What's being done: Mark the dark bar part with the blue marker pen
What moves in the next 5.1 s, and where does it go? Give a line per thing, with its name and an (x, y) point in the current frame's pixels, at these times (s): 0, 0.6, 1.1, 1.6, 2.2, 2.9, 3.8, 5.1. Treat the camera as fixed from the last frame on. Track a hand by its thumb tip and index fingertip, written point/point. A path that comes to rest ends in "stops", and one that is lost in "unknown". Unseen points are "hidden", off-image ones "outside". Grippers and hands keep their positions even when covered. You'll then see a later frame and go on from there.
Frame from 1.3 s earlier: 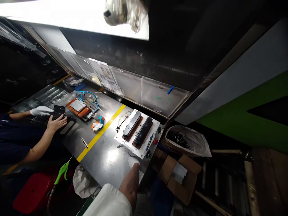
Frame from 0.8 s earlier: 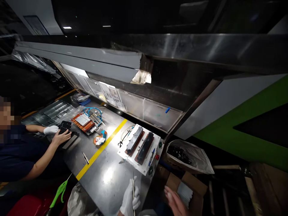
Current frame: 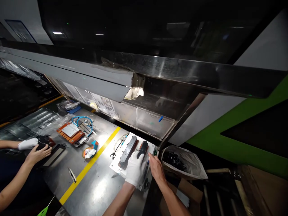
slim metal hand tool: (150, 160) hidden hidden hidden hidden (142, 161) (138, 164) (157, 203)
left hand: (143, 161)/(143, 154) (140, 158)/(143, 151) (141, 158)/(143, 152) (141, 159)/(143, 151) (141, 159)/(143, 151) (134, 171)/(138, 163) (136, 169)/(138, 163) (161, 205)/(162, 206)
right hand: (151, 158)/(148, 153) (148, 156)/(144, 153) (148, 155)/(143, 153) (148, 155)/(143, 152) (148, 153)/(143, 150) (148, 166)/(143, 160) (143, 168)/(138, 165) (159, 193)/(156, 196)

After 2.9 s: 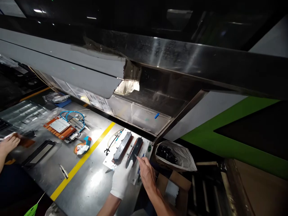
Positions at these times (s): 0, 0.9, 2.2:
slim metal hand tool: (136, 157) (133, 161) (150, 197)
left hand: (128, 167)/(132, 159) (130, 165)/(132, 160) (154, 200)/(154, 200)
right hand: (142, 162)/(137, 157) (137, 165)/(133, 162) (152, 188)/(149, 190)

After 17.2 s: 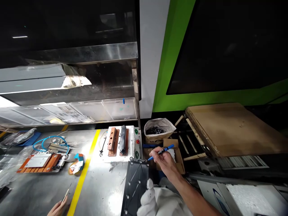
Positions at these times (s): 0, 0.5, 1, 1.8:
blue marker pen: (161, 152) (154, 155) (168, 151) (152, 143)
right hand: (152, 151)/(151, 157) (145, 155)/(144, 158) (158, 149)/(156, 152) (144, 143)/(144, 145)

